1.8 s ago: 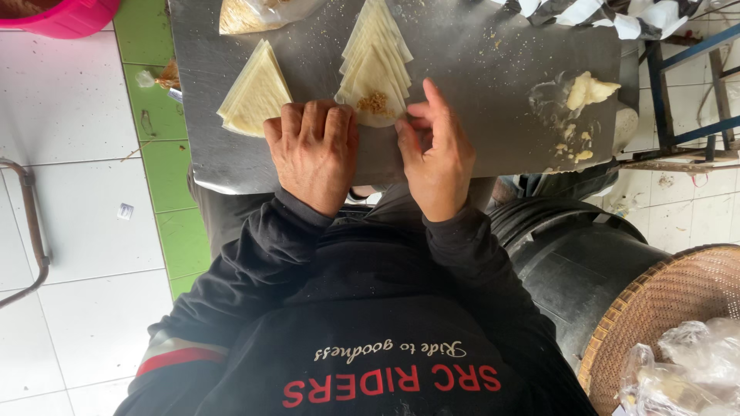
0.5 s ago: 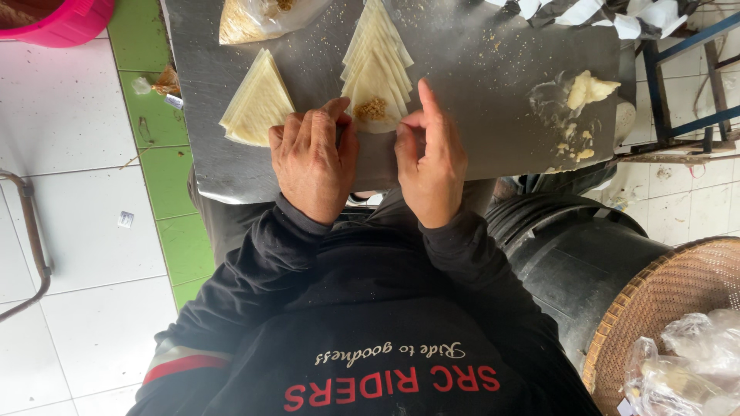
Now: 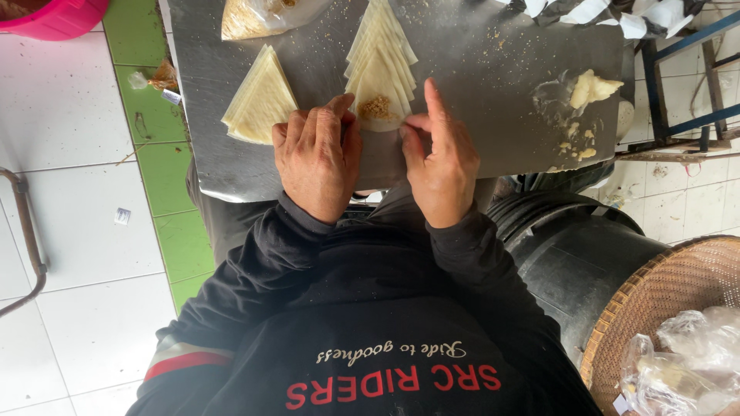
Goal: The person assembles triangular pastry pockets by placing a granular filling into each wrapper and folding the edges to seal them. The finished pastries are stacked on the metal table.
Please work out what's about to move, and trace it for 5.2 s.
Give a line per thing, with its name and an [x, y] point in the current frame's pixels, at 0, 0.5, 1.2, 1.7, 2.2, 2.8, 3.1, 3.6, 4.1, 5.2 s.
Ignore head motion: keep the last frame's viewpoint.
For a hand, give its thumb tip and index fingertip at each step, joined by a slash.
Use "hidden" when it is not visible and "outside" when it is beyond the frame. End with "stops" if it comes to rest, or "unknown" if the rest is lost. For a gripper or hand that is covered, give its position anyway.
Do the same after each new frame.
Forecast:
triangular pastry wrapper: [377, 98] [378, 99] [378, 100] [376, 102] [375, 100] [378, 100] [375, 98] [375, 91] [378, 74] [383, 72]
left hand: [354, 120]/[347, 93] [354, 119]/[346, 94] [355, 120]/[347, 97] [359, 125]/[358, 103] [349, 136]/[367, 101] [350, 122]/[370, 76] [360, 122]/[365, 85] [354, 103]/[370, 70] [358, 92]/[367, 63] [366, 81]/[373, 58]
right hand: [406, 130]/[433, 81] [396, 137]/[438, 78] [397, 130]/[439, 74] [394, 130]/[419, 82] [385, 138]/[395, 90] [381, 133]/[389, 70] [386, 122]/[378, 78] [387, 109]/[378, 65] [389, 89]/[381, 38] [393, 89]/[408, 30]

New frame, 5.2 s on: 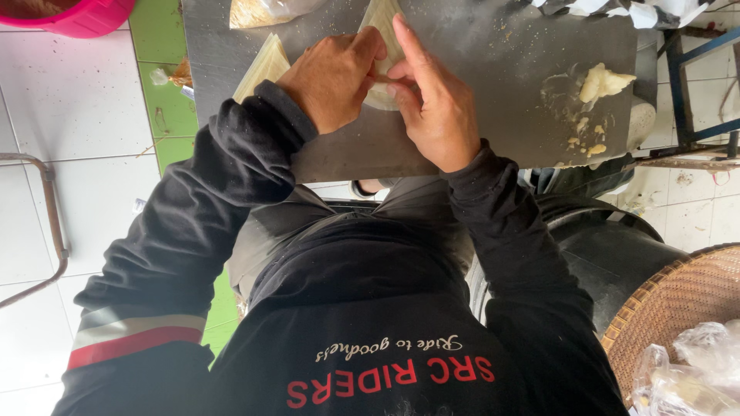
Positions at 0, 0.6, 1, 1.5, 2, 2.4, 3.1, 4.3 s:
triangular pastry wrapper: [383, 69] [379, 72] [381, 71] [377, 70] [376, 66] [379, 60] [385, 36] outside
left hand: [367, 79]/[374, 55] [367, 72]/[368, 50] [364, 78]/[368, 76] [370, 78]/[369, 75] [369, 74]/[365, 69] [355, 100]/[359, 73] [363, 122]/[355, 99] [368, 135]/[359, 104]
right hand: [393, 86]/[405, 26] [389, 94]/[381, 42] [394, 84]/[386, 36] [390, 89]/[385, 78] [395, 96]/[386, 66] [390, 97]/[383, 51] [436, 47]/outside outside

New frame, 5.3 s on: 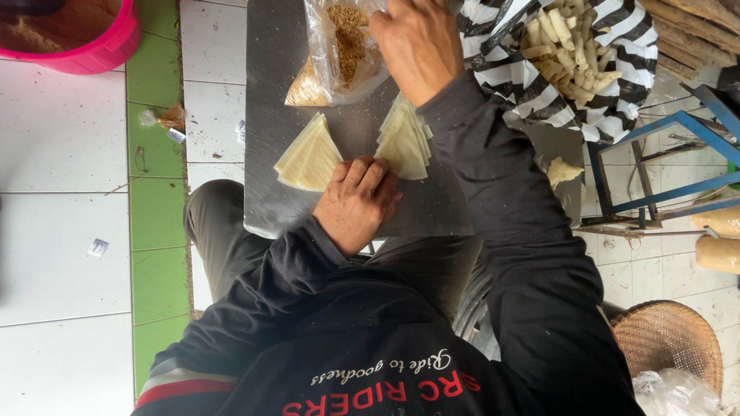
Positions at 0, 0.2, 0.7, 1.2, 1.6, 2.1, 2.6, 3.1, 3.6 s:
small plastic scoop: [364, 30] [359, 41] [367, 50] [425, 151] [416, 160] [417, 157] [418, 159] [419, 165] [439, 160]
left hand: [395, 194]/[392, 171] [396, 195]/[393, 170] [397, 197]/[395, 172] [398, 199]/[396, 177] [398, 197]/[397, 175] [397, 200]/[398, 172] [395, 201]/[394, 169] [396, 199]/[394, 168] [402, 164]/[400, 150]
right hand: [392, 23]/[391, 24] [368, 34]/[370, 34] [374, 52]/[376, 47] [432, 147]/[434, 141] [434, 160]/[426, 152] [430, 163]/[424, 151] [431, 168]/[424, 156] [433, 172]/[424, 160] [449, 163]/[453, 158]

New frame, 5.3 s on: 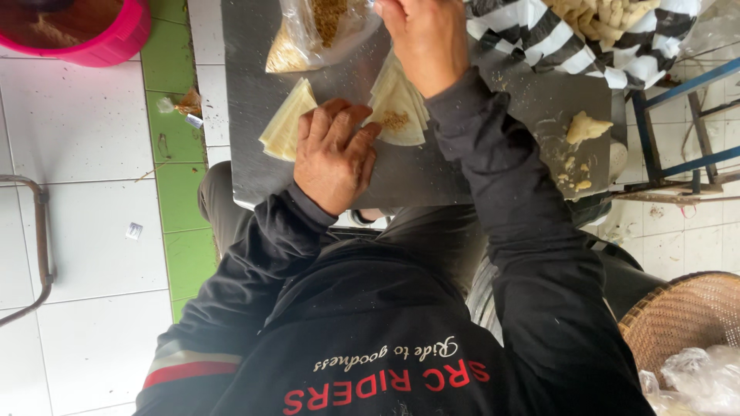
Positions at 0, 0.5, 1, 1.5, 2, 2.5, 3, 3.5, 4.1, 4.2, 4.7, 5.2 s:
triangular pastry wrapper: [397, 114] [397, 114] [397, 114] [396, 120] [399, 119] [399, 110] [401, 114] [404, 110] [408, 104] [409, 102] [409, 92] [408, 93]
left hand: [367, 148]/[376, 122] [366, 129]/[361, 118] [367, 132]/[362, 128] [374, 132]/[373, 124] [380, 147]/[383, 125] [379, 144]/[384, 134] [374, 125]/[391, 105] [385, 135]/[393, 100] [392, 115]/[400, 96] [394, 110]/[400, 92] [388, 103]/[410, 83] [391, 97]/[399, 76]

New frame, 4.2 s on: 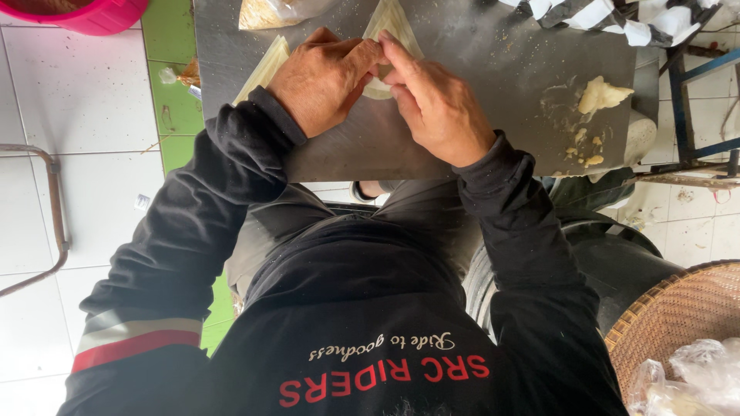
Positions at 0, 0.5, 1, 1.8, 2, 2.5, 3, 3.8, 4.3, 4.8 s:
triangular pastry wrapper: [384, 66] [386, 55] [383, 57] [391, 49] [395, 46] [389, 47] [389, 47] [377, 48] stops
left hand: [370, 76]/[374, 55] [367, 69]/[387, 45] [369, 63]/[375, 38] [375, 66]/[387, 32] [371, 66]/[393, 23] [374, 57]/[375, 37] [380, 62]/[378, 35] [373, 60]/[370, 32] [375, 51]/outside [374, 47]/outside
right hand: [397, 90]/[388, 34] [397, 72]/[390, 15] [391, 87]/[391, 35] [399, 75]/[406, 16] [397, 72]/[410, 4] [396, 72]/[399, 17] [395, 69]/[398, 12] [391, 70]/[388, 21] [390, 63]/[388, 13] [387, 65]/[383, 12]

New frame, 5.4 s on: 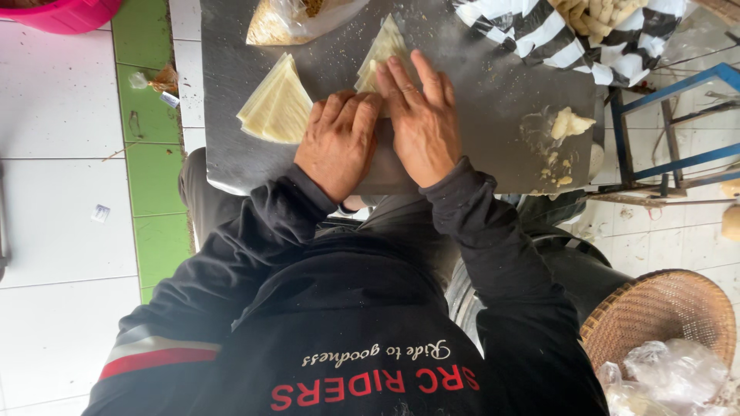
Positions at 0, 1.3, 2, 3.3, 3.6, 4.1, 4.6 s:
triangular pastry wrapper: [385, 79] outside hidden hidden hidden hidden hidden
small plastic scoop: hidden hidden outside outside outside [405, 53] [399, 89]
left hand: [370, 128]/[376, 95] [366, 131]/[371, 111] [387, 133]/[375, 108] [386, 133]/[373, 112] [385, 135]/[374, 112] [383, 133]/[375, 111] [381, 135]/[379, 110]
right hand: [399, 104]/[382, 66] outside [416, 101]/[414, 89] outside outside [417, 57]/[419, 47] [427, 94]/[410, 82]

